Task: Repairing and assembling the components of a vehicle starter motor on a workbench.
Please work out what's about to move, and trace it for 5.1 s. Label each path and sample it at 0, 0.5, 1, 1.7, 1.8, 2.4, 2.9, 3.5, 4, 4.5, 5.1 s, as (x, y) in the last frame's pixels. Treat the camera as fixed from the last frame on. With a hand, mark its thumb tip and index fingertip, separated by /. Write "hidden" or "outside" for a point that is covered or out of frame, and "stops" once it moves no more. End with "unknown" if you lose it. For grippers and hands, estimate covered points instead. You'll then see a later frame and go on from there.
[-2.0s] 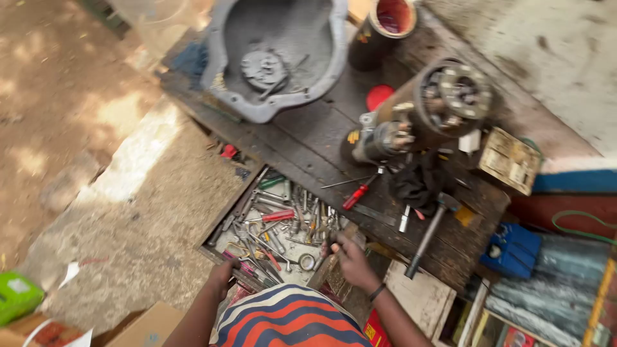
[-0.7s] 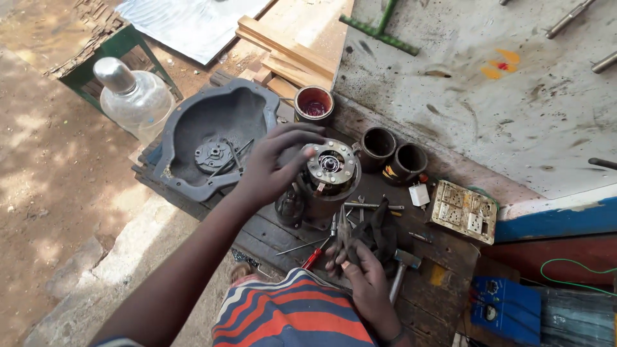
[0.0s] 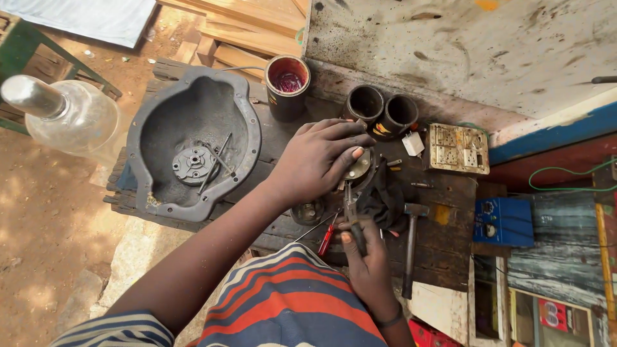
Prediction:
needle-nose pliers: (351, 214) (362, 201) (357, 207) (352, 208) (352, 210) (398, 215) (394, 191) (401, 197) (381, 211) (377, 187) (371, 186)
starter motor with brush holder plate: (342, 169) (353, 160) (352, 163) (353, 172) (352, 172) (355, 166) (357, 165) (348, 162) (370, 154) (369, 148) (368, 142)
left hand: (360, 154)/(370, 138) (368, 147)/(377, 131) (364, 173)/(377, 132) (353, 217)/(377, 142) (354, 216)/(378, 141) (366, 208)/(382, 136) (364, 208)/(373, 125) (338, 194)/(356, 137) (351, 181)/(368, 133) unknown
right hand: (347, 232)/(341, 226) (354, 216)/(344, 223) (351, 218)/(343, 224) (349, 228)/(339, 230) (343, 228)/(338, 231) (373, 238)/(373, 226) (360, 184)/(379, 179) (373, 195)/(385, 186) (381, 228)/(373, 236) (375, 207)/(371, 213) (358, 200)/(355, 206)

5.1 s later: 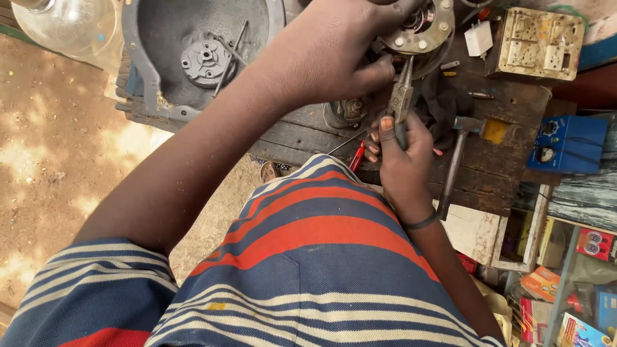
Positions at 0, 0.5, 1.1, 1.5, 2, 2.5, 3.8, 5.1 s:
needle-nose pliers: (401, 100) (409, 103) (410, 108) (403, 112) (400, 122) (389, 124) (395, 114) (429, 1)
starter motor with brush holder plate: (410, 31) (412, 30) (416, 30) (403, 30) (399, 36) (397, 42) (373, 38) (365, 56)
left hand: (382, 65)/(413, 2) (384, 67)/outside (392, 73)/(415, 8) (380, 71)/(375, 47) (380, 84)/(371, 60) (377, 86)/(372, 72) (360, 88)/(349, 74) (376, 99)/(365, 29)
right hand: (381, 118)/(376, 127) (390, 118)/(394, 126) (393, 118)/(399, 122) (387, 125)/(393, 124) (390, 134)/(396, 127) (388, 140)/(393, 128) (403, 133)/(407, 109) (387, 52)/(410, 33)

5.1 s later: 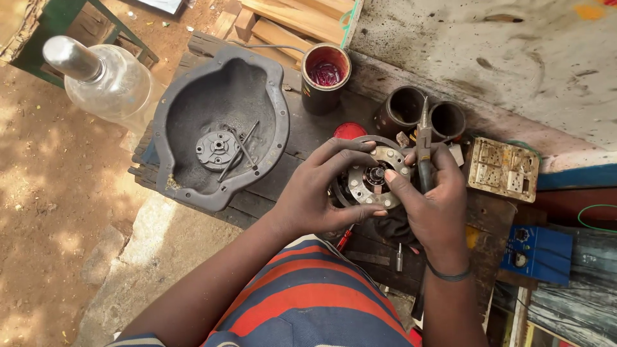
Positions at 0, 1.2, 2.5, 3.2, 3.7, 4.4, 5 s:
needle-nose pliers: (423, 143) (414, 144) (445, 175) (391, 257) (418, 241) (374, 242) (367, 241)
starter motor with brush holder plate: (371, 179) (373, 182) (378, 205) (346, 204) (354, 202) (365, 192) (368, 193)
left hand: (379, 217)/(373, 163) (382, 222)/(374, 144) (304, 172)/(317, 151) (371, 114)/(368, 120) (378, 184)/(382, 186) (377, 167)/(392, 173) (392, 166)/(396, 183)
right hand: (389, 174)/(408, 162) (394, 164)/(400, 160) (430, 198)/(421, 184) (380, 276)/(372, 259) (399, 250)/(401, 254) (373, 270)/(370, 273) (371, 270)/(357, 272)

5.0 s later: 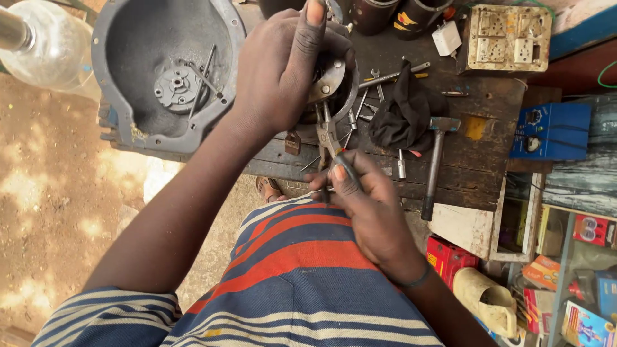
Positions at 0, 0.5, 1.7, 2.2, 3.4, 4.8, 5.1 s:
needle-nose pliers: (329, 141) (334, 145) (329, 156) (328, 150) (331, 151) (338, 149) (339, 143)
starter motor with brush holder plate: (318, 82) (328, 80) (337, 91) (340, 85) (345, 88) (319, 97) (316, 93)
left hand: (313, 14)/(344, 58) (347, 17)/(349, 53) (361, 22)/(365, 68) (360, 23)/(360, 65) (373, 36)/(365, 62) (337, 46)/(341, 75) (333, 50)/(341, 76)
right hand: (336, 169)/(325, 176) (327, 178)/(327, 184) (330, 178)/(314, 187) (316, 181)/(316, 188) (313, 174)/(320, 185) (322, 159)/(352, 154) (322, 152)/(340, 121)

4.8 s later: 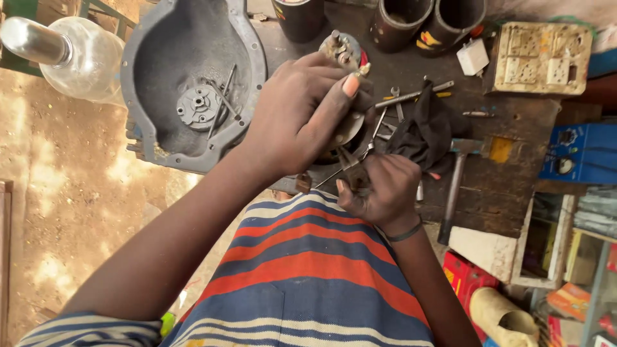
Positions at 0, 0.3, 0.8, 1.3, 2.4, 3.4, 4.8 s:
needle-nose pliers: (353, 172) (354, 166) (351, 162) (351, 155) (352, 153) (342, 152) (351, 153)
starter motor with brush holder plate: (335, 123) (333, 119) (331, 119) (329, 122) (324, 120) (315, 122) (317, 119)
left hand: (354, 83)/(357, 105) (349, 87)/(357, 107) (349, 84)/(357, 99) (348, 85)/(350, 101) (349, 95)/(354, 96) (305, 95)/(329, 78) (293, 126)/(318, 92)
right hand: (337, 181)/(367, 176) (338, 175)/(356, 144) (340, 166)/(364, 149) (332, 161)/(363, 142) (347, 151)/(347, 122) (348, 148)/(330, 128) (349, 150)/(338, 123)

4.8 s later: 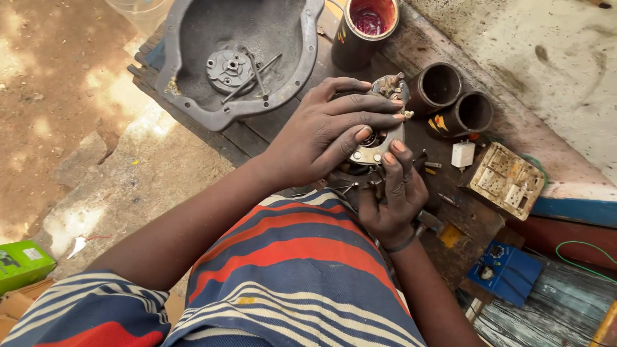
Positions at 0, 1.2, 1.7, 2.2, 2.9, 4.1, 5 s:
starter motor with brush holder plate: (374, 138) (374, 127) (369, 125) (359, 121) (349, 118) (345, 104) (371, 115)
left hand: (365, 132)/(395, 118) (360, 136)/(394, 109) (349, 133)/(374, 105) (297, 170)/(333, 165) (330, 165)/(324, 149) (333, 149)/(334, 114) (348, 159)/(366, 114)
right hand: (371, 178)/(387, 151) (376, 176)/(372, 137) (373, 178)/(369, 138) (372, 172)/(359, 136) (371, 173)/(350, 131) (361, 163)/(350, 120) (356, 167)/(379, 135)

